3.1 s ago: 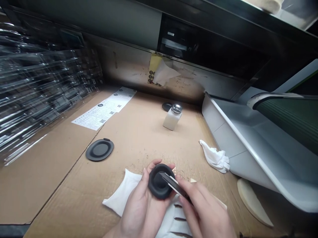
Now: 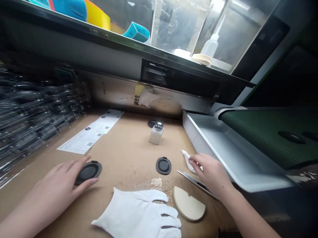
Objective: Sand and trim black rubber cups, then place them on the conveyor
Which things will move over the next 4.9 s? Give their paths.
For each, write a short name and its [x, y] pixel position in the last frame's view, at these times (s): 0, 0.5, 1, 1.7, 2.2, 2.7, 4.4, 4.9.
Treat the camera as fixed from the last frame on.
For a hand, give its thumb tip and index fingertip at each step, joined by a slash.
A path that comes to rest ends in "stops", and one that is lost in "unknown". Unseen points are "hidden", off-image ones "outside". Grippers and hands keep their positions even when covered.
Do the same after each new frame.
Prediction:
black rubber cup: [89, 173] [125, 193] [146, 215] [148, 221] [147, 222] [147, 224] hidden [82, 174]
silver utility knife: [199, 184] [191, 178] [191, 192] [203, 191] [203, 192] [202, 192] [199, 183] [199, 183]
left hand: [81, 172]/[94, 158] [117, 188]/[131, 169] [144, 194]/[158, 192] [146, 195]/[163, 198] [148, 195]/[164, 198] [149, 194]/[165, 199] unknown
right hand: [192, 161]/[190, 164] [193, 178]/[192, 180] [198, 192]/[188, 187] [190, 202]/[186, 208] [187, 203]/[187, 212] [187, 203]/[185, 210] [278, 125]/[278, 116] [250, 138]/[245, 123]

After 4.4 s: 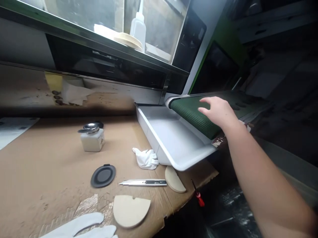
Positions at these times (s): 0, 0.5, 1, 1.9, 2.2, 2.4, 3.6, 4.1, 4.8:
silver utility knife: [144, 182] [144, 182] [135, 189] [136, 203] [137, 202] [138, 203] [130, 203] [136, 205] [127, 206]
right hand: [199, 109]/[200, 102] [175, 127]/[170, 112] [113, 208]/[109, 196] outside/[96, 221] [97, 224]/[97, 227] [104, 219]/[98, 228] [110, 210]/[105, 213] [99, 224]/[92, 225] [104, 218]/[104, 223]

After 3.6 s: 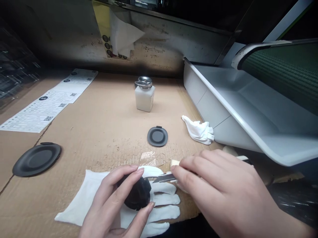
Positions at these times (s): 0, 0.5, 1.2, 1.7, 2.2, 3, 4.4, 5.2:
black rubber cup: [137, 192] [137, 192] [139, 194] [136, 192] [125, 190] [130, 187] [129, 177] [129, 185]
beige half-round sanding pad: [175, 165] [175, 165] [175, 165] [175, 165] [175, 165] [175, 165] [175, 165] [179, 176]
silver utility knife: [196, 171] [211, 179] [194, 173] [186, 168] [194, 156] [204, 159] stops
crumpled white cloth: [199, 130] [199, 130] [199, 130] [199, 130] [199, 130] [131, 164] [178, 124] [193, 131]
left hand: [144, 196]/[144, 172] [147, 198]/[145, 173] [147, 198]/[144, 179] [145, 198]/[142, 177] [109, 172]/[130, 161] [126, 169]/[137, 167] [113, 167]/[138, 163] [111, 168]/[135, 162]
right hand: [191, 177]/[177, 175] [183, 189]/[169, 183] [179, 180]/[176, 183] [189, 167]/[180, 171] [196, 149]/[190, 147] [134, 160]/[137, 165] [184, 127]/[181, 126] [181, 194]/[166, 177]

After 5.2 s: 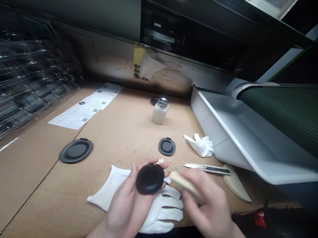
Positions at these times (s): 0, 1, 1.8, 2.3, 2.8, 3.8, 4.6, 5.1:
beige half-round sanding pad: [185, 184] [165, 169] [168, 174] [165, 173] [179, 187] [149, 195] [152, 181] [149, 164]
left hand: [137, 163]/[155, 162] [143, 163]/[156, 160] [146, 163]/[162, 162] [147, 164]/[162, 163] [144, 164]/[159, 163] [142, 163]/[156, 162] [146, 164]/[162, 162] [145, 163]/[158, 159]
right hand: [190, 190]/[180, 175] [170, 172]/[161, 167] [180, 176]/[171, 168] [172, 180]/[163, 171] [185, 196]/[176, 191] [154, 205]/[146, 199] [164, 181]/[156, 179] [150, 172]/[146, 163]

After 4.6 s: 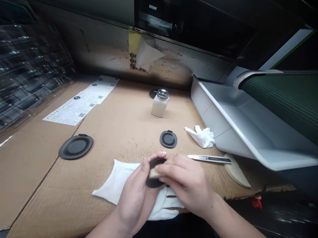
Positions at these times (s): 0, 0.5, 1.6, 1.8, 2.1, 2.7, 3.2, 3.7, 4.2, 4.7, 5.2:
beige half-round sanding pad: [156, 173] [152, 157] [147, 166] [150, 158] [150, 187] [155, 183] [148, 164] [149, 184] [199, 167] [172, 174] [191, 160]
left hand: [148, 157]/[164, 154] [147, 156]/[160, 151] [139, 156]/[161, 155] [139, 157]/[161, 157] [138, 155]/[163, 155] [138, 154]/[163, 154] [138, 156]/[162, 154] [137, 154]/[164, 154] [137, 154]/[164, 153] [151, 156]/[168, 155] [142, 155]/[168, 156]
right hand: [168, 173]/[159, 171] [153, 164]/[148, 156] [154, 177]/[146, 169] [155, 171]/[148, 164] [157, 200]/[148, 192] [158, 191]/[153, 183] [154, 176]/[147, 167] [156, 199]/[146, 192] [200, 169]/[197, 162] [176, 185]/[169, 175] [193, 165]/[188, 157]

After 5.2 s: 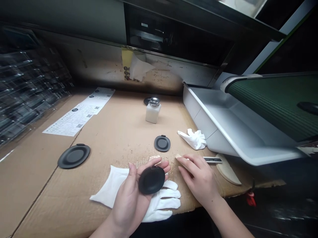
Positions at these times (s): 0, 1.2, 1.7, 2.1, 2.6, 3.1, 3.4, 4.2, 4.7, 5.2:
black rubber cup: [152, 180] [66, 164] [70, 157] stops
black rubber cup: hidden hidden hidden hidden [156, 172] [153, 171] [153, 171] [153, 169] [150, 176] [154, 173]
beige half-round sanding pad: [183, 162] [184, 175] [184, 175] [184, 175] [180, 170] [180, 172] [163, 166] [152, 186] [149, 164] [169, 170]
left hand: [135, 160]/[160, 159] [73, 165]/[67, 143] [79, 168]/[73, 143] [160, 177]/[168, 171] [148, 159]/[159, 154] [143, 160]/[155, 156] [145, 159]/[156, 156] [145, 159]/[157, 155] [141, 159]/[157, 158] [141, 159]/[157, 154]

